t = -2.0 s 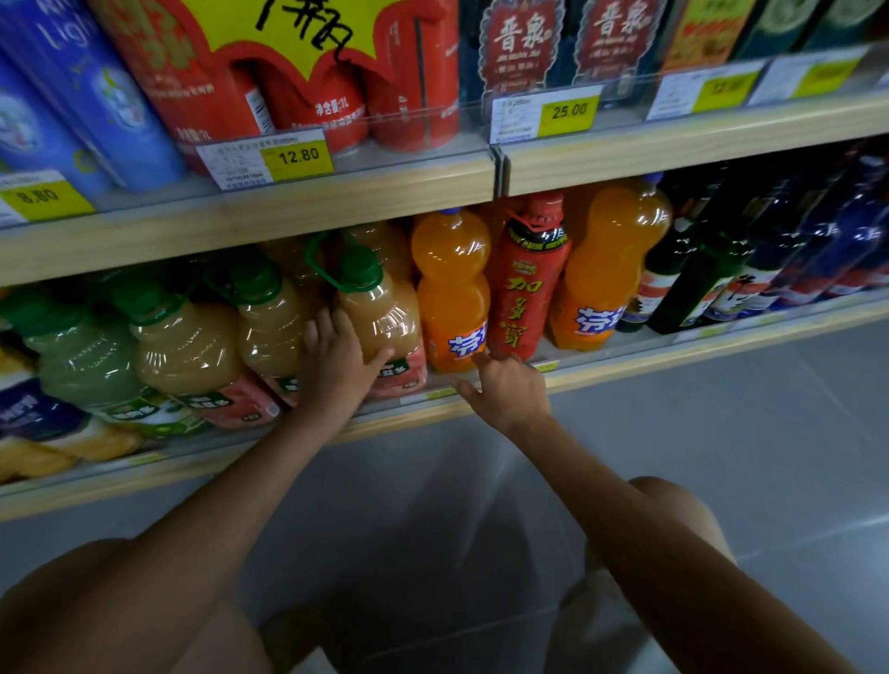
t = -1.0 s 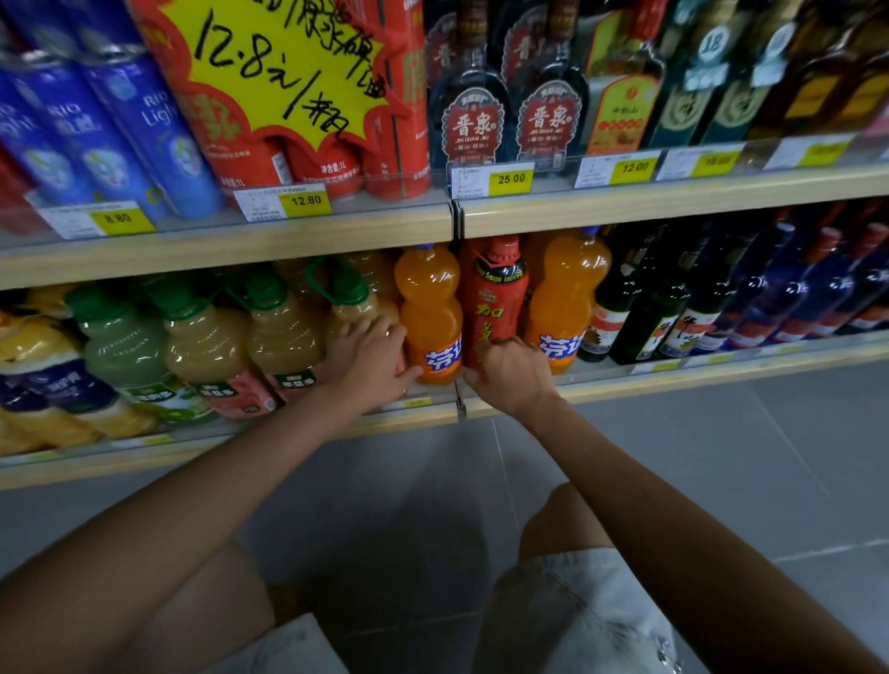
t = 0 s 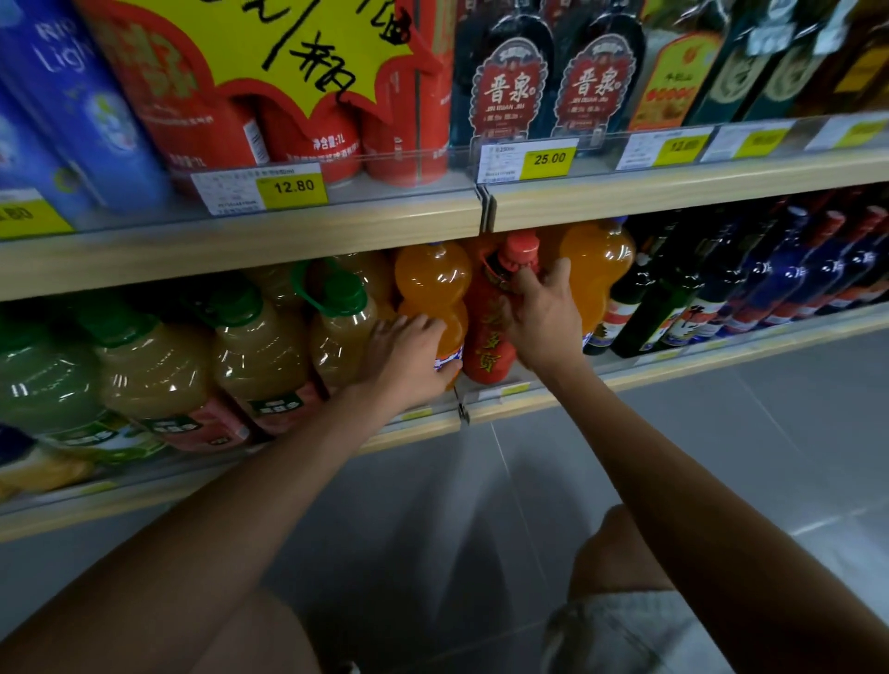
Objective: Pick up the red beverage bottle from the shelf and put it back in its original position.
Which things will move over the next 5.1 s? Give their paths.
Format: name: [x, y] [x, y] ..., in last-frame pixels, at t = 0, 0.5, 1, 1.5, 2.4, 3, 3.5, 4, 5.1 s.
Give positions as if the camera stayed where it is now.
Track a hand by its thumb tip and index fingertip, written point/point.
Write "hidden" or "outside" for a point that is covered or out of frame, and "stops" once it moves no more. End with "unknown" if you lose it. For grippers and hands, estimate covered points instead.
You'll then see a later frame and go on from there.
red herbal tea bottle with yellow lettering: [499, 308] [524, 329] [543, 331] [521, 362] [449, 551] outside hidden hidden hidden
left hand: [459, 355]/[443, 322] [531, 362]/[496, 277] [566, 369]/[540, 300] [546, 337]/[521, 289] [438, 466]/[427, 463] [350, 581]/[342, 575] unknown
right hand: [508, 294]/[521, 282] [554, 329]/[574, 343] [579, 334]/[603, 355] [545, 361]/[583, 298] [442, 579]/[447, 524] outside/[431, 623] unknown

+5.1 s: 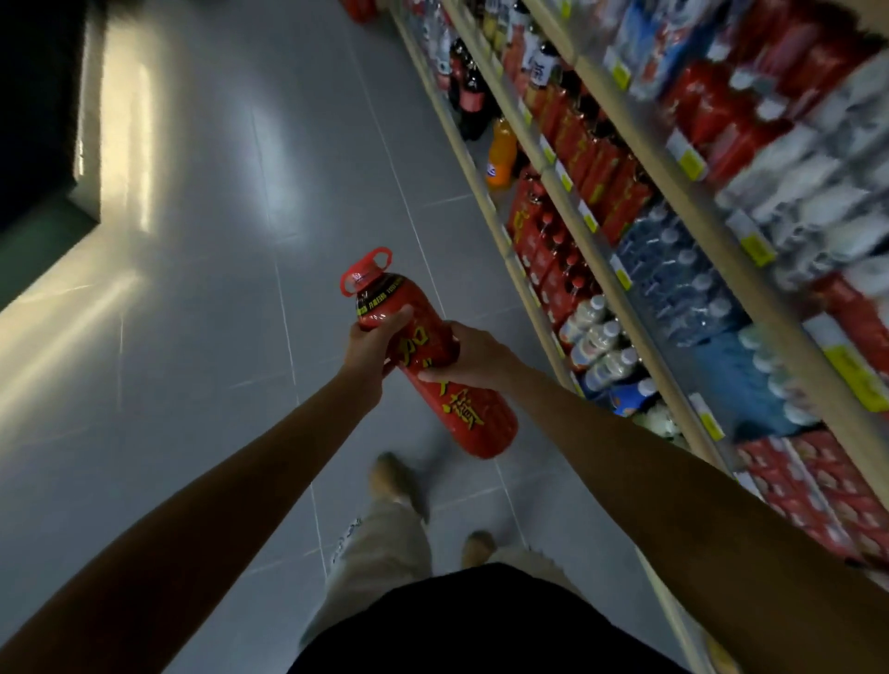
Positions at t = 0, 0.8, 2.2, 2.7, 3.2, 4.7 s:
red herbal tea bottle with yellow lettering: [433, 361] [390, 97] [445, 160] [452, 199] [474, 178] [510, 168]
left hand: [411, 311]/[392, 312] [389, 54]/[383, 50] unknown
right hand: [413, 377]/[427, 335] [377, 101]/[398, 100] [435, 152]/[456, 162] [447, 194]/[461, 200] [468, 180]/[486, 182] [501, 178]/[509, 184]

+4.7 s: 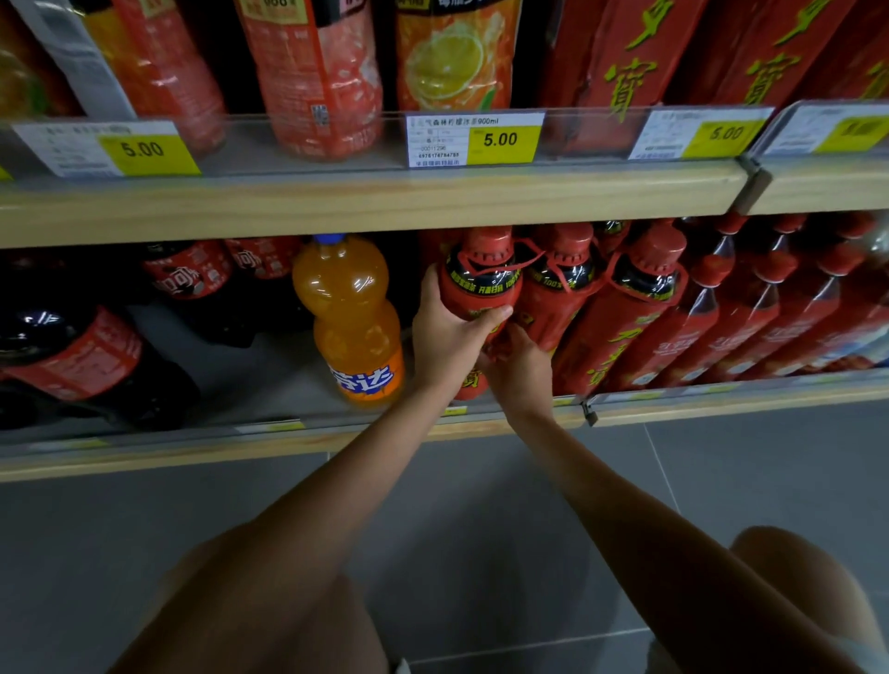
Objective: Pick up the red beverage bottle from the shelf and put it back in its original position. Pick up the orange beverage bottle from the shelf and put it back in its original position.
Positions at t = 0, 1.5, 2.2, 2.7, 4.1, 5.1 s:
orange Fanta bottle with blue cap: [353, 320] [356, 320] [357, 332] [351, 357] [519, 599] hidden
left hand: [511, 308]/[453, 261] [356, 343]/[274, 291] [377, 364]/[320, 302] [383, 349]/[287, 295] [530, 522]/[463, 506] unknown
right hand: [471, 347]/[488, 335] [376, 374]/[407, 330] [337, 386]/[369, 314] [335, 410]/[348, 303] [497, 601]/[512, 528] unknown

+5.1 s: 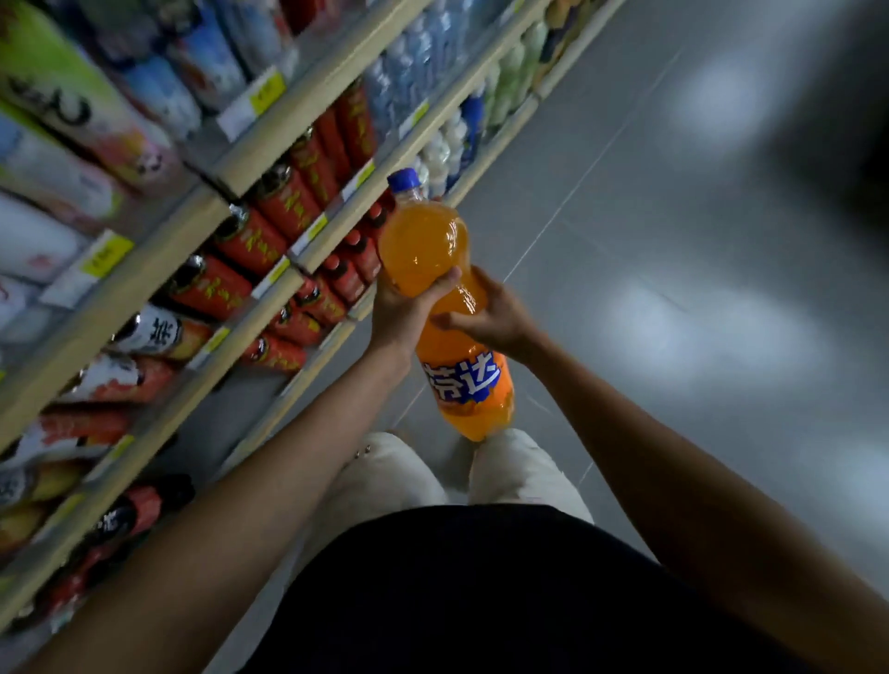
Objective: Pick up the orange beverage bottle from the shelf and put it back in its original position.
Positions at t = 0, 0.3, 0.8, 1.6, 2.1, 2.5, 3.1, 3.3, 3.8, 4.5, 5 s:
orange Fanta bottle with blue cap: [446, 313] [550, 227] [811, 63] outside outside outside outside outside outside outside outside
left hand: [458, 267]/[413, 257] [594, 172]/[534, 152] outside outside outside outside outside outside outside outside outside
right hand: [433, 310]/[452, 265] [541, 221]/[565, 181] [807, 55]/[812, 25] outside outside outside outside outside outside outside outside

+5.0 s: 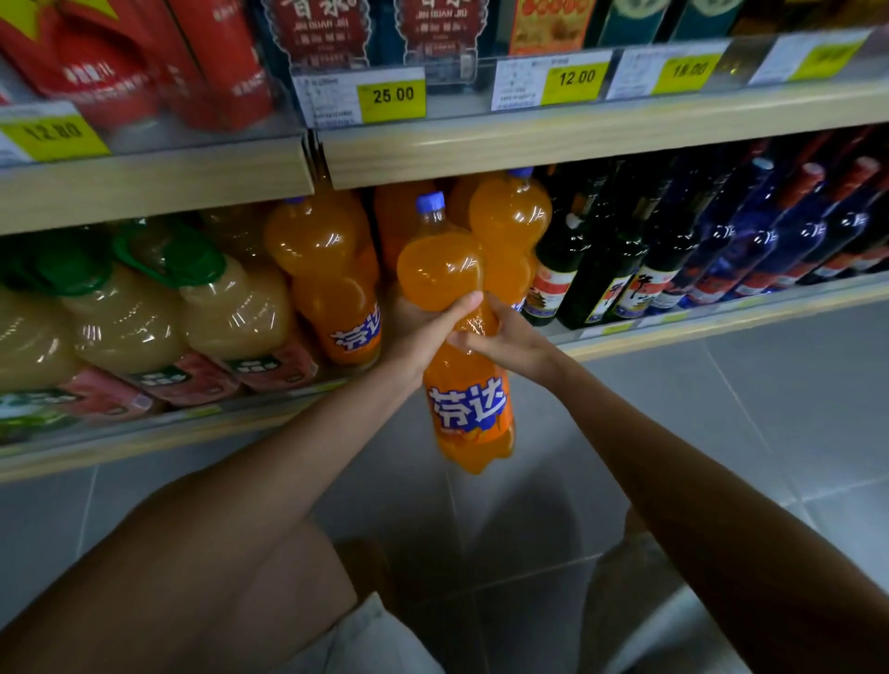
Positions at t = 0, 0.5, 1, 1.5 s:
orange Fanta bottle with blue cap: [457, 338] [434, 283] [421, 260] [417, 258]
left hand: [479, 295]/[437, 275] [467, 250]/[403, 225] [456, 244]/[396, 211] [450, 251]/[387, 218]
right hand: [447, 335]/[456, 297] [418, 314]/[461, 251] [409, 297]/[466, 246] [411, 296]/[453, 247]

